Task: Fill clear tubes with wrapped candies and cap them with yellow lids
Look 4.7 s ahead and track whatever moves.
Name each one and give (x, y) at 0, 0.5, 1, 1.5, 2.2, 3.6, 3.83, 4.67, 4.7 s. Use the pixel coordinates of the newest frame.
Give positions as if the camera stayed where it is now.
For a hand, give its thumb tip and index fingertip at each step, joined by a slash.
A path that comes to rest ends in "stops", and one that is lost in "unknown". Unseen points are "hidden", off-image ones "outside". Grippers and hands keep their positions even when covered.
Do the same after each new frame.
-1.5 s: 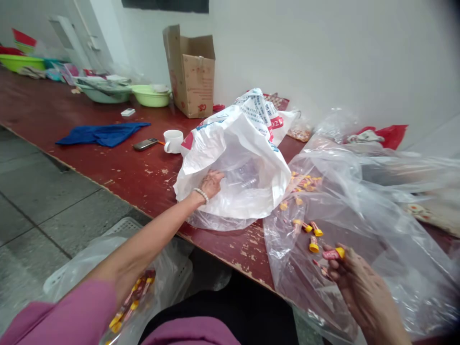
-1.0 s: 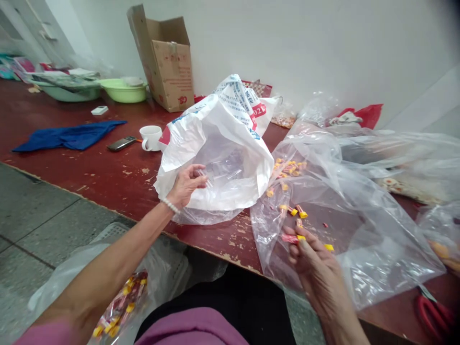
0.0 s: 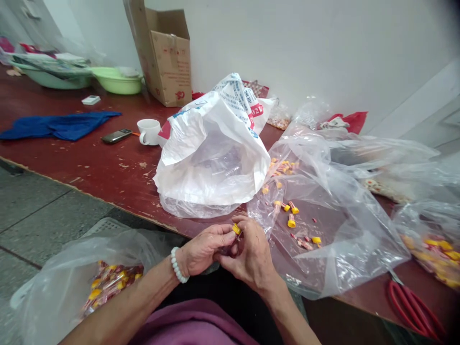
yellow lid with pink candy: (236, 230) (218, 169) (210, 171) (223, 225) (226, 230) (234, 219) (233, 224) (190, 245) (190, 245)
yellow lid with pink candy: hidden (291, 218) (295, 217) (257, 221) (241, 233) (246, 218) (245, 224) (205, 252) (205, 253)
clear plastic tube: hidden hidden hidden (235, 224) (232, 246) (239, 239) (238, 244) (196, 268) (196, 268)
left hand: (239, 236)/(240, 244) (218, 173)/(220, 172) (215, 176)/(214, 174) (236, 232)/(239, 222) (243, 246)/(241, 243) (251, 229)/(257, 228) (253, 242)/(256, 241) (212, 243)/(215, 249) (211, 244)/(214, 249)
right hand: (221, 251)/(231, 229) (304, 215)/(303, 212) (291, 217)/(291, 215) (253, 224)/(248, 209) (227, 255)/(239, 232) (229, 251)/(254, 206) (226, 256)/(250, 206) (205, 266)/(218, 221) (203, 269)/(217, 221)

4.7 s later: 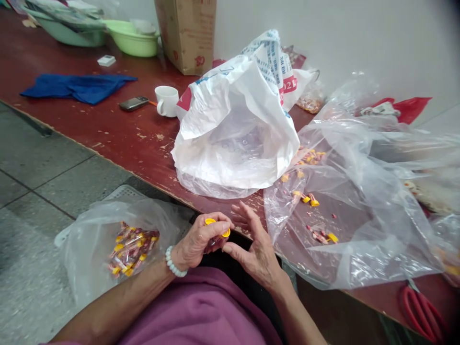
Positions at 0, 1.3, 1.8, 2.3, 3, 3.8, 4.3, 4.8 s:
yellow lid with pink candy: hidden hidden (326, 199) (326, 232) (300, 232) (285, 203) (264, 219) (267, 216)
clear plastic tube: hidden hidden hidden hidden hidden (246, 195) (253, 219) (259, 222)
left hand: (232, 225)/(232, 230) (120, 233)/(128, 241) (152, 203)/(152, 197) unknown

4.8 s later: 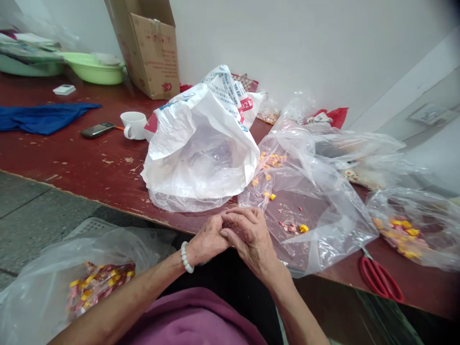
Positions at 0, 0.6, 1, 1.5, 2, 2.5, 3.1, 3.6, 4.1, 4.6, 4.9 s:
yellow lid with pink candy: (234, 218) (236, 214) (229, 206) (227, 208) (225, 220) (234, 232) (110, 273) hidden hidden hidden hidden
clear plastic tube: (228, 225) (235, 227) (228, 214) (224, 215) (222, 226) (230, 237) hidden hidden hidden hidden hidden
yellow lid with pink candy: hidden (273, 194) (273, 194) (278, 198) (247, 223) (252, 238) hidden hidden hidden hidden hidden
clear plastic tube: hidden hidden (240, 209) (237, 209) (238, 225) (244, 242) hidden hidden hidden hidden hidden
yellow lid with pink candy: hidden hidden hidden hidden (272, 195) (272, 195) (270, 195) (275, 201) (271, 216) (259, 199) (232, 209)
clear plastic tube: hidden hidden hidden hidden hidden hidden hidden hidden hidden (225, 198) (222, 216)
left hand: (236, 238)/(246, 221) (241, 237)/(247, 221) (245, 214)/(243, 210) (243, 214)/(241, 209) (242, 234)/(244, 226) (252, 250)/(253, 244) (125, 265)/(129, 267) (99, 260)/(106, 252) (197, 156)/(198, 161) (224, 203)/(230, 197) (229, 217)/(231, 219)
right hand: (224, 229)/(222, 219) (249, 226)/(244, 218) (266, 207)/(260, 204) (279, 200)/(274, 195) (264, 208)/(258, 198) (264, 195)/(253, 190) (272, 197)/(270, 191) (272, 201)/(273, 200) (269, 214)/(273, 216) (256, 201)/(259, 199) (234, 217)/(231, 211)

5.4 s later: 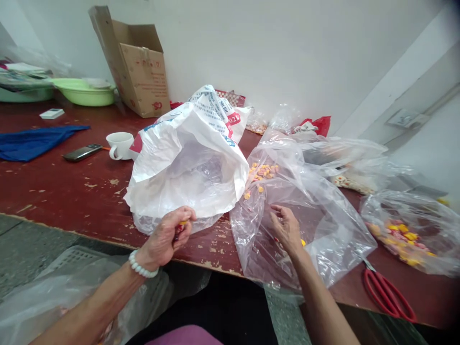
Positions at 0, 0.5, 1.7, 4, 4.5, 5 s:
yellow lid with pink candy: (180, 227) (193, 173) (189, 215) hidden hidden hidden
clear plastic tube: (176, 237) hidden (189, 235) hidden hidden hidden
left hand: (193, 212)/(196, 219) (201, 177)/(201, 175) (207, 216)/(201, 216) unknown
right hand: (271, 215)/(269, 208) (256, 187)/(256, 185) (231, 216)/(231, 209) (244, 188)/(246, 184) unknown

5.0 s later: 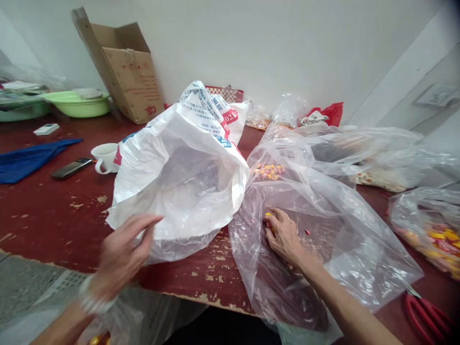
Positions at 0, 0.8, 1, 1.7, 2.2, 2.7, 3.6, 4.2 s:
yellow lid with pink candy: (268, 217) (263, 223) (228, 249) (237, 266) (214, 289) (199, 255) (183, 191) (207, 291)
clear plastic tube: hidden (197, 211) (197, 260) (209, 296) (203, 318) (198, 281) hidden hidden
yellow lid with pink candy: hidden hidden hidden hidden hidden hidden (294, 242) (240, 279)
right hand: (269, 226)/(263, 221) (261, 224)/(264, 216) (226, 254)/(235, 246) (237, 274)/(243, 266) (198, 336)/(214, 286) (218, 305)/(234, 250) (297, 245)/(292, 238) (237, 293)/(242, 279)

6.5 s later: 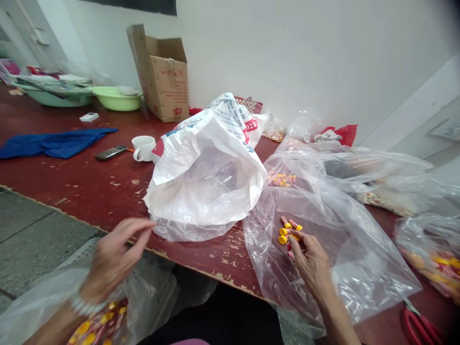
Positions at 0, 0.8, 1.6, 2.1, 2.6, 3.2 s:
yellow lid with pink candy: (295, 235) (281, 233) (225, 252) (224, 174) (224, 195) (226, 237)
clear plastic tube: hidden (224, 192) (220, 260) hidden hidden (223, 244)
yellow lid with pink candy: hidden hidden hidden hidden (294, 242) (297, 262)
left hand: (166, 219)/(172, 214) (223, 201)/(231, 195) (232, 234)/(236, 247) (230, 179)/(226, 171) unknown
right hand: (290, 238)/(289, 233) (285, 236)/(288, 230) (249, 257)/(245, 240) (293, 227)/(290, 221) (302, 230)/(297, 224) (298, 237)/(296, 241)

